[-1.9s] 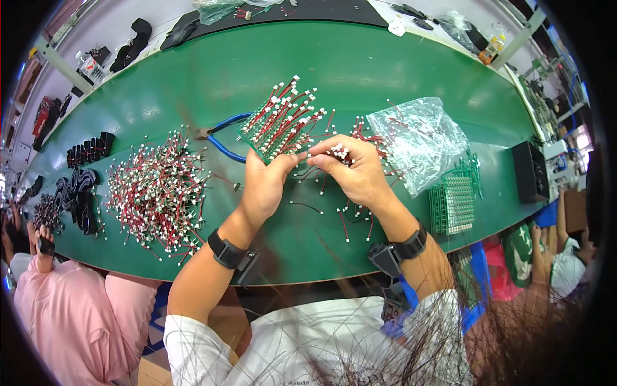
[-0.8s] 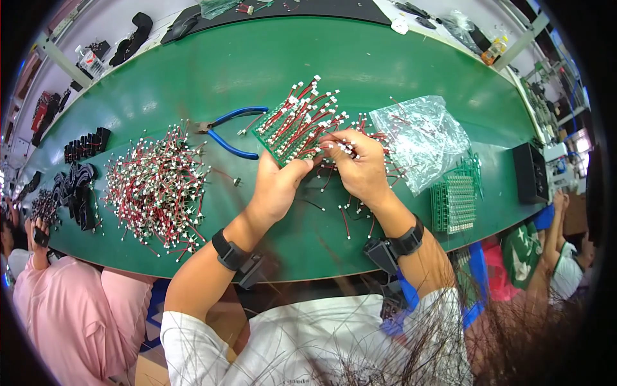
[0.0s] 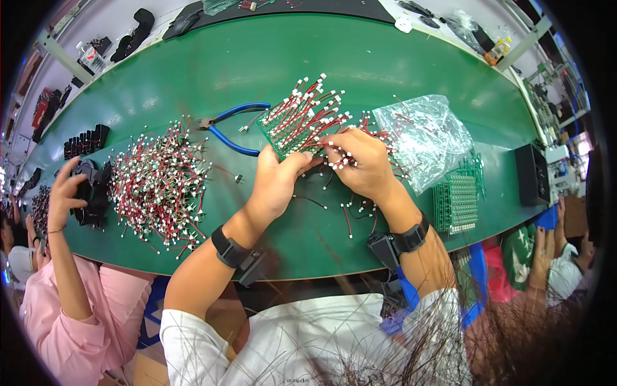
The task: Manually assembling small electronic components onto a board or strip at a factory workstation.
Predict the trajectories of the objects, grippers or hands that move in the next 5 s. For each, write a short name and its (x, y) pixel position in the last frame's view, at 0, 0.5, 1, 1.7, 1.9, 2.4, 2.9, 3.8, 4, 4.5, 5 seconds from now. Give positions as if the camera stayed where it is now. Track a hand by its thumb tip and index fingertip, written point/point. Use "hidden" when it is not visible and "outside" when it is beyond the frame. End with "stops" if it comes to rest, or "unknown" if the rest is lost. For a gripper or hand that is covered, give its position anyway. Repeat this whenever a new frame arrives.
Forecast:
green circuit board panel with red wires: (294, 124) (299, 126) (303, 128) (282, 117) (276, 115) (294, 122) (294, 122) (304, 130) stops
right hand: (330, 148)/(327, 141) (331, 152)/(332, 143) (328, 157)/(329, 144) (321, 156)/(324, 145) (318, 155)/(321, 151) (320, 154)/(322, 144) (322, 150)/(324, 142) (330, 153)/(332, 146) (331, 156)/(330, 149) (329, 159)/(332, 149) (326, 165)/(334, 157)

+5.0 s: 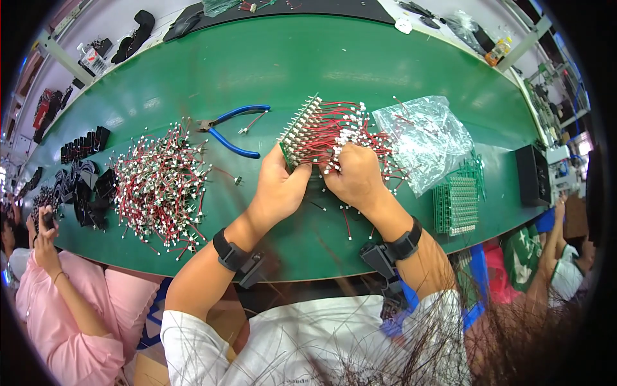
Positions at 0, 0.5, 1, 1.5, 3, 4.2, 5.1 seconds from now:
green circuit board panel with red wires: (307, 132) (312, 135) (280, 117) (276, 115) (305, 127) (311, 132) (277, 114)
small bunch of red wires with white connectors: (333, 162) (336, 162) (332, 154) (326, 154) (329, 159) (329, 162) (320, 153)
left hand: (310, 162)/(315, 137) (308, 166)/(320, 140) (290, 147)/(291, 122) (283, 142)/(282, 118) (309, 157)/(312, 132) (310, 157)/(318, 139) (283, 140)/(283, 118)
right hand: (325, 167)/(333, 159) (326, 167)/(333, 156) (324, 152)/(331, 136) (319, 154)/(320, 146) (321, 159)/(325, 154) (321, 162)/(321, 153) (320, 155)/(318, 148)

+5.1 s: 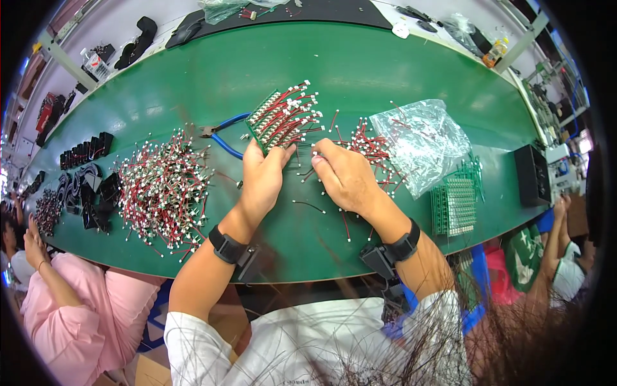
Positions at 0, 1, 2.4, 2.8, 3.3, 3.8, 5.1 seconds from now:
green circuit board panel with red wires: (277, 121) (286, 122) (297, 127) (295, 127) (297, 127) (308, 132) (309, 133)
left hand: (283, 145)/(282, 124) (292, 151)/(296, 127) (299, 162)/(305, 130) (300, 160)/(306, 129) (303, 164)/(306, 129) (311, 166)/(315, 136) (309, 162)/(318, 140)

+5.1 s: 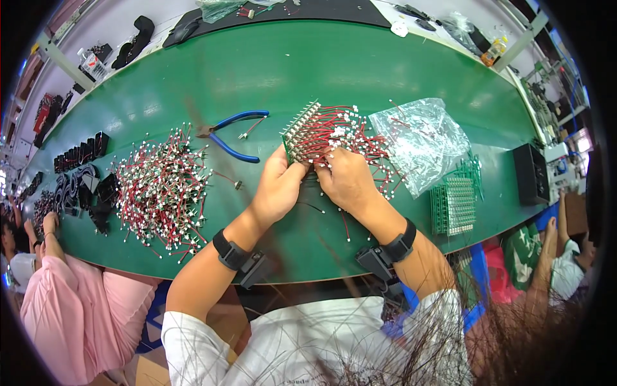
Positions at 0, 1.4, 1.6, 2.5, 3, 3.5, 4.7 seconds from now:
green circuit board panel with red wires: (308, 132) (279, 117) (281, 118) (301, 118) (312, 120) (315, 121) (323, 126)
small bunch of red wires with white connectors: (325, 162) (314, 154) (315, 155) (325, 152) (330, 155) stops
left hand: (308, 161)/(317, 140) (285, 151)/(285, 121) (287, 151)/(289, 122) (302, 151)/(303, 126) (310, 155)/(312, 131) (311, 155)/(312, 129) (307, 156)/(311, 134)

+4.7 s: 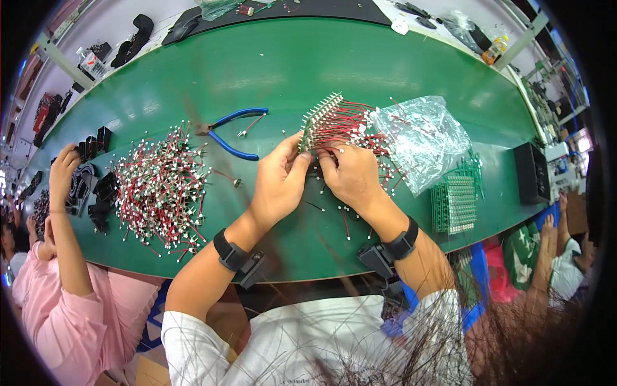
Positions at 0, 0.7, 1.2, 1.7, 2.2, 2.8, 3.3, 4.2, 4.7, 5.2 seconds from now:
green circuit board panel with red wires: (323, 124) (306, 115) (293, 110) (305, 111) (312, 115) (311, 117) (316, 119) stops
left hand: (307, 153)/(311, 131) (294, 141)/(297, 125) (280, 132)/(282, 120) (291, 135)/(288, 123) (301, 145)/(298, 129) (302, 146)/(301, 131) (308, 150)/(304, 133) (313, 154)/(309, 136) (305, 155)/(307, 137) (309, 158)/(309, 137)

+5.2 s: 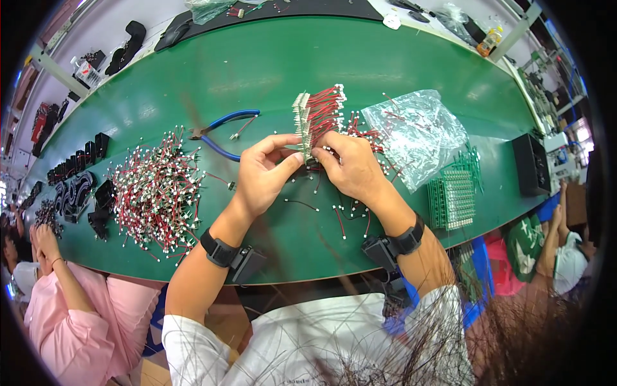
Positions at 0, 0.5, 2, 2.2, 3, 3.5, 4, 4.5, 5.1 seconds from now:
green circuit board panel with red wires: (308, 122) (296, 113) (303, 118) (305, 118) (309, 120) (312, 125) (311, 122) (304, 120) (289, 110)
small bunch of red wires with white connectors: (330, 153) (340, 145) (330, 154) (329, 157) (327, 158) (328, 161) (328, 159) (329, 156) (340, 142)
left hand: (301, 158)/(301, 138) (286, 147)/(284, 130) (295, 153)/(294, 134) (297, 156)/(296, 135) (298, 157)/(299, 137) (300, 161)/(301, 140) (300, 161)/(301, 143) (296, 156)/(296, 136) (285, 144)/(282, 129)
right hand: (316, 150)/(320, 147) (334, 143)/(333, 133) (318, 151)/(317, 149) (317, 155)/(318, 151) (319, 158)/(319, 153) (321, 161)/(322, 155) (320, 159)/(319, 155) (318, 158)/(318, 151) (329, 139)/(331, 135)

